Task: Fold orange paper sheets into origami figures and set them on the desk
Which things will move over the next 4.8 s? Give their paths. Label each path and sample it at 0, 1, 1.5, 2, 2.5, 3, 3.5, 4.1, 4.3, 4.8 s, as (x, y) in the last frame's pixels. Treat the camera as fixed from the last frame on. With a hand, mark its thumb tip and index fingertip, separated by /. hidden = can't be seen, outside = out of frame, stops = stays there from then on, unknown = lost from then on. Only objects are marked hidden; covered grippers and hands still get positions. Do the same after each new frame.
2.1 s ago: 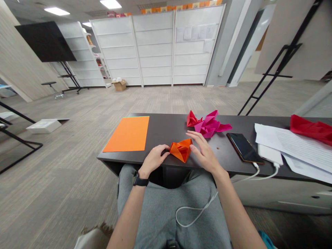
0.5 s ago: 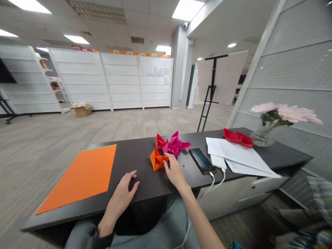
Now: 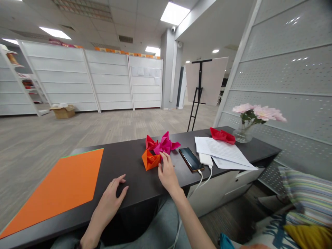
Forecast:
orange origami figure: (150, 160) (149, 160) (151, 159) (151, 159) (148, 159) (137, 149) (134, 151) (134, 151) (134, 151) (138, 148)
orange paper sheet: (63, 184) (63, 184) (63, 184) (63, 184) (56, 192) (59, 191) (61, 192) (108, 191) (123, 192) (131, 187)
left hand: (125, 185)/(126, 176) (124, 187)/(126, 177) (99, 185)/(103, 180) (69, 232)/(69, 207) (56, 223)/(63, 220) (65, 216)/(73, 212) (82, 205)/(89, 200) (125, 215)/(131, 208) (140, 221)/(147, 214) (135, 213)/(135, 194)
right hand: (162, 164)/(159, 152) (156, 168)/(153, 161) (144, 232)/(141, 217) (146, 229)/(140, 221) (158, 159)/(156, 156) (142, 146)/(142, 141) (155, 147)/(155, 139) (168, 148)/(169, 139) (153, 157)/(147, 149) (140, 152)/(137, 147)

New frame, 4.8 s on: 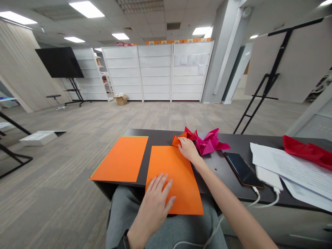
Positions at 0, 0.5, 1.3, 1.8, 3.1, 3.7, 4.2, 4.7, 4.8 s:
orange paper sheet: (173, 175) (173, 181) (178, 191) (181, 173) (176, 166) (176, 162) stops
left hand: (173, 199)/(174, 182) (154, 227)/(163, 192) (152, 190)/(161, 188) (163, 169)/(162, 164) (160, 168)/(160, 160) (160, 169)/(159, 158) (160, 169)/(160, 168) (158, 167)/(158, 170) (158, 167)/(158, 171)
right hand: (180, 144)/(177, 139) (183, 166)/(179, 160) (202, 178)/(192, 175) (203, 189)/(194, 176) (195, 171)/(194, 163) (192, 172)/(192, 165) (191, 173)/(190, 165) (190, 174)/(193, 159) (191, 174)/(193, 158)

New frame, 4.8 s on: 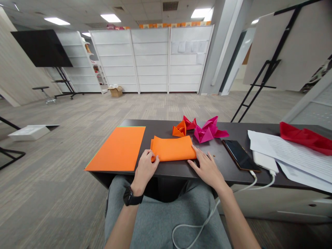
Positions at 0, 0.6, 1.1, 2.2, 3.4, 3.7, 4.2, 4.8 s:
left hand: (156, 156)/(156, 159) (158, 156)/(156, 158) (157, 158)/(158, 157) (158, 157)/(159, 154) (176, 176)/(180, 164) stops
right hand: (190, 161)/(192, 146) (192, 160)/(191, 154) (191, 160)/(189, 158) (191, 161)/(191, 159) (191, 162)/(190, 159) (191, 161)/(191, 156) (182, 169)/(175, 157) (176, 174)/(174, 158)

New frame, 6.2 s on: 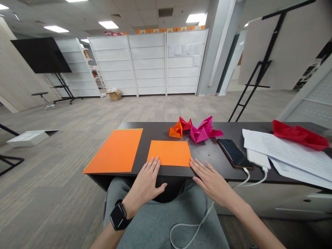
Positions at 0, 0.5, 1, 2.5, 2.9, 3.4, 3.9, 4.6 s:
orange paper sheet: (169, 153) (169, 153) (178, 158) (175, 160) (172, 155) (169, 157) (170, 156) (174, 173)
left hand: (165, 183)/(161, 161) (154, 178)/(151, 165) (171, 183)/(172, 168) (162, 163)/(163, 165) (161, 158)/(152, 142) (158, 159)/(161, 157) (157, 159)/(149, 143) (154, 181)/(162, 182)
right hand: (194, 178)/(188, 162) (193, 175)/(187, 163) (188, 186)/(186, 172) (190, 164)/(189, 166) (186, 156)/(185, 150) (183, 162)/(179, 157) (184, 162)/(186, 145) (188, 177)/(182, 173)

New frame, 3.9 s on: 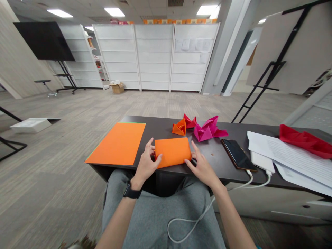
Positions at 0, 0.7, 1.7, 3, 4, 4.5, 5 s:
orange paper sheet: (173, 152) (176, 169) (175, 162) (174, 154) (174, 150) (175, 149) (177, 149)
left hand: (160, 154)/(153, 138) (156, 176)/(164, 178) (157, 170)/(161, 171) (159, 156)/(163, 156) (162, 150)/(161, 145) (162, 149)/(165, 146) (165, 150)/(168, 146)
right hand: (187, 159)/(189, 142) (190, 175)/(184, 170) (194, 177)/(187, 171) (188, 162)/(185, 155) (188, 153)/(182, 147) (189, 156)/(184, 154) (190, 155)/(186, 153)

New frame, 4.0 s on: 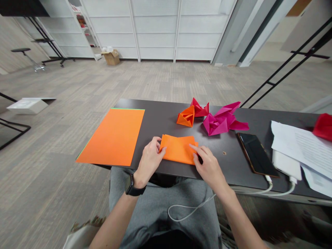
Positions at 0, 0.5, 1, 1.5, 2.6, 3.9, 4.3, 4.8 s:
left hand: (164, 148)/(163, 142) (164, 147)/(168, 143) (168, 150)/(172, 143) (168, 151)/(171, 145) (171, 150)/(164, 135) (165, 137)/(164, 136) stops
right hand: (196, 154)/(189, 145) (196, 156)/(191, 152) (198, 156)/(193, 152) (199, 155)/(194, 153) (196, 155)/(198, 147) (195, 141)/(194, 139) stops

